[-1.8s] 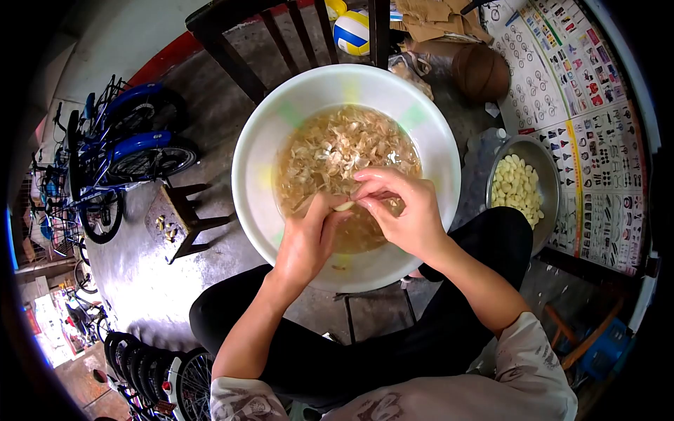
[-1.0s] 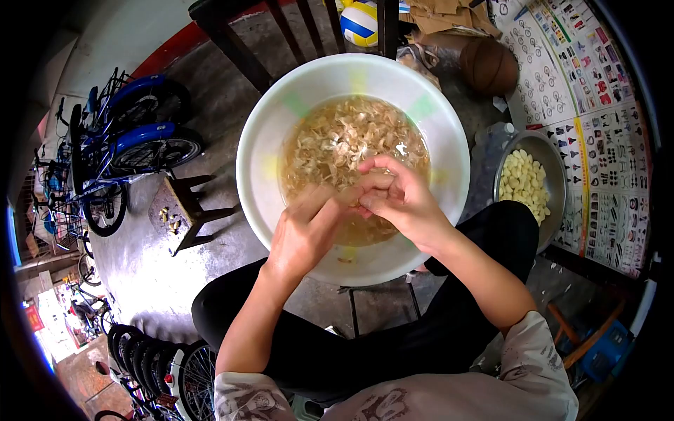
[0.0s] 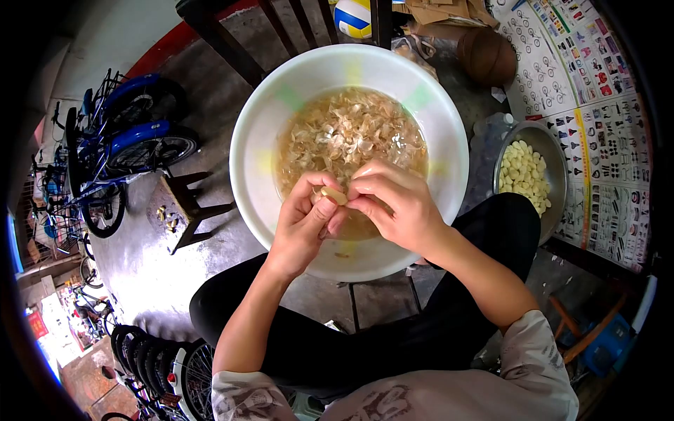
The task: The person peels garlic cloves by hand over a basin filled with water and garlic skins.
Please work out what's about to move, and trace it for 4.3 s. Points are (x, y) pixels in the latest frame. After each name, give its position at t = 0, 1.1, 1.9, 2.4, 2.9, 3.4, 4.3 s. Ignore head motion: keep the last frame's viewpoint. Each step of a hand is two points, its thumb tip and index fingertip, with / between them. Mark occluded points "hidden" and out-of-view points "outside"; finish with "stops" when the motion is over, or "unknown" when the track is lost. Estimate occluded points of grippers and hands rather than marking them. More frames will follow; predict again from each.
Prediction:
garlic clove: (334, 196) (343, 207) (339, 198) (331, 192) (323, 177) (309, 166) hidden
left hand: (332, 195)/(335, 184) (346, 210)/(351, 187) (327, 206)/(325, 189) (323, 202)/(323, 182) (323, 191)/(322, 188) (306, 173)/(323, 169) (315, 178)/(317, 178)
right hand: (350, 201)/(356, 193) (360, 209)/(354, 206) (363, 202)/(349, 206) (362, 197)/(362, 199) (364, 198)/(369, 199) (361, 226)/(360, 220) (354, 201)/(353, 200)

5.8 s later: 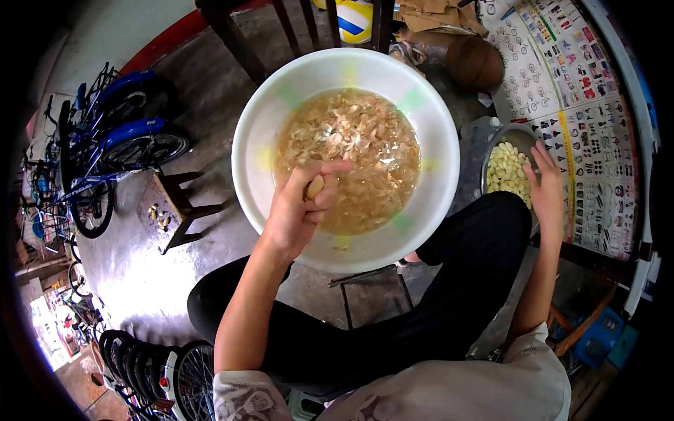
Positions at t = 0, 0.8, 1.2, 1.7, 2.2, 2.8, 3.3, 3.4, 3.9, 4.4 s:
garlic clove: (314, 187) (331, 178) (340, 173) (342, 180) (346, 180) (336, 182) (310, 171) (310, 172) (344, 190) (348, 188)
left hand: (315, 165)/(350, 167) (323, 177)/(345, 196) (331, 182)/(331, 161) (336, 191)/(338, 182) (338, 191)/(344, 165) (333, 186)/(334, 173) (302, 169)/(321, 170) (305, 170)/(321, 173) (345, 195)/(337, 188) (345, 190)/(342, 184)
right hand: (532, 164)/(533, 150) (335, 198)/(332, 191) (352, 171)/(343, 164) (358, 172)/(349, 170) (355, 174)/(350, 164) (360, 182)/(352, 165) (354, 179)/(348, 174) (357, 175)/(351, 170) (357, 186)/(354, 181) (355, 187)/(360, 184)

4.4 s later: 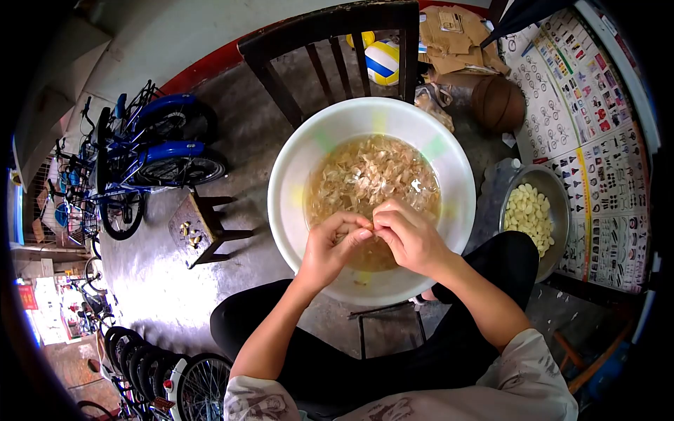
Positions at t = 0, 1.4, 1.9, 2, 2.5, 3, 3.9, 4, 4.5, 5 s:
garlic clove: (370, 229) (350, 213) (367, 231) (367, 230) (363, 230) (361, 231) (366, 225) (365, 221) (352, 217) (358, 219)
left hand: (367, 231)/(365, 225) (355, 222)/(354, 212) (365, 237)/(361, 230) (364, 237)/(359, 232) (359, 238)/(353, 234) (364, 238)/(353, 237) (356, 218)/(363, 216) (366, 227)/(366, 220) (339, 212)/(357, 209) (353, 218)/(365, 214)
right hand: (376, 230)/(380, 227) (378, 237)/(377, 227) (373, 235)/(370, 221) (373, 234)/(369, 219) (372, 232)/(367, 219) (373, 234)/(364, 219) (379, 226)/(376, 210) (381, 222)/(378, 206) (377, 236)/(374, 231) (370, 237)/(373, 229)

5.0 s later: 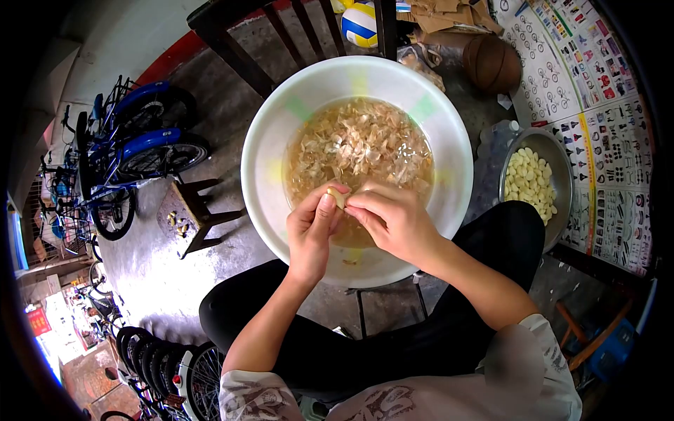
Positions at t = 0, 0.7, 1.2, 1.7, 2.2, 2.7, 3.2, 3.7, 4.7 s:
garlic clove: (336, 196) (340, 201) (343, 204) (347, 207) (351, 213) (349, 207) (342, 209) (321, 186) hidden
left hand: (329, 195)/(345, 189) (327, 193)/(349, 196) (330, 197)/(351, 200) (335, 199)/(354, 203) (343, 205)/(351, 219) (353, 216)/(353, 220) (345, 219)/(348, 215) (322, 187)/(335, 189) (328, 193)/(322, 171)
right hand: (351, 216)/(353, 206) (349, 219)/(354, 205) (353, 212)/(355, 206) (359, 213)/(360, 205) (360, 211)/(363, 204) (361, 215)/(363, 203) (374, 182)/(380, 177) (350, 186)/(357, 183) (362, 185)/(359, 177)

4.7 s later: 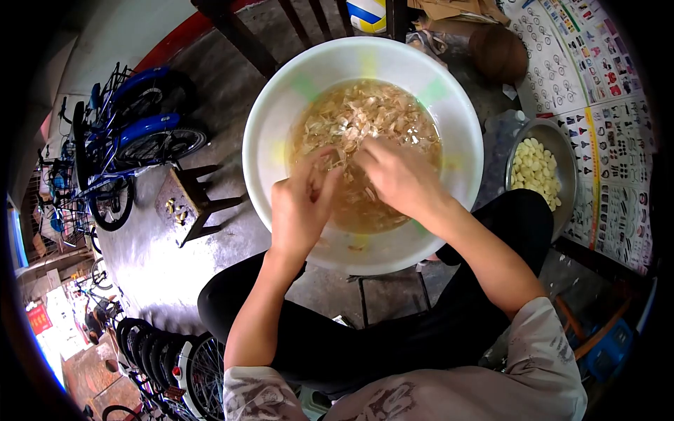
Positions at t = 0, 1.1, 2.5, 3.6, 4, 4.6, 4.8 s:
garlic clove: hidden (304, 191) (353, 173) (353, 174) (339, 169) (361, 183) (360, 182)
left hand: (335, 175)/(330, 152) (309, 169)/(331, 148) (350, 181)/(353, 169) (353, 183)/(348, 166) (340, 171)/(348, 170) (362, 192)/(354, 176) (361, 190)/(353, 174)
right hand: (370, 168)/(367, 159) (553, 153)/(554, 143) (365, 168)/(357, 159) (366, 177)/(358, 158) (370, 183)/(357, 165) (370, 175)/(365, 168) (373, 175)/(365, 170)

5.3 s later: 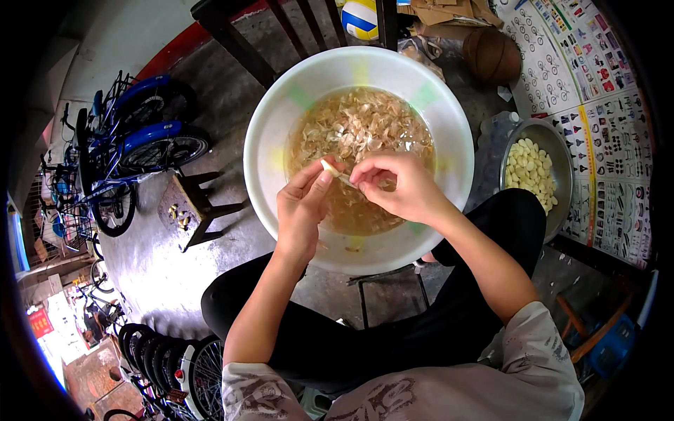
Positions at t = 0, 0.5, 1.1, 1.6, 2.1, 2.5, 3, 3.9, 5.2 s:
garlic clove: (330, 168) (351, 180) (352, 183) (351, 180) (354, 183) (342, 174) (350, 180) (340, 180) (310, 168)
left hand: (330, 173)/(331, 163) (344, 189)/(346, 169) (346, 191)/(350, 168) (354, 191)/(350, 168) (353, 193)/(355, 167) (338, 179)/(344, 169) (344, 187)/(346, 173) (328, 178)/(340, 169) (302, 171)/(314, 160)
right hand: (362, 185)/(355, 177) (362, 175)/(357, 155) (362, 176)/(354, 151) (363, 178)/(356, 152) (364, 181)/(359, 156) (364, 187)/(363, 158) (356, 176)/(355, 155) (362, 190)/(351, 175) (374, 183)/(367, 169)

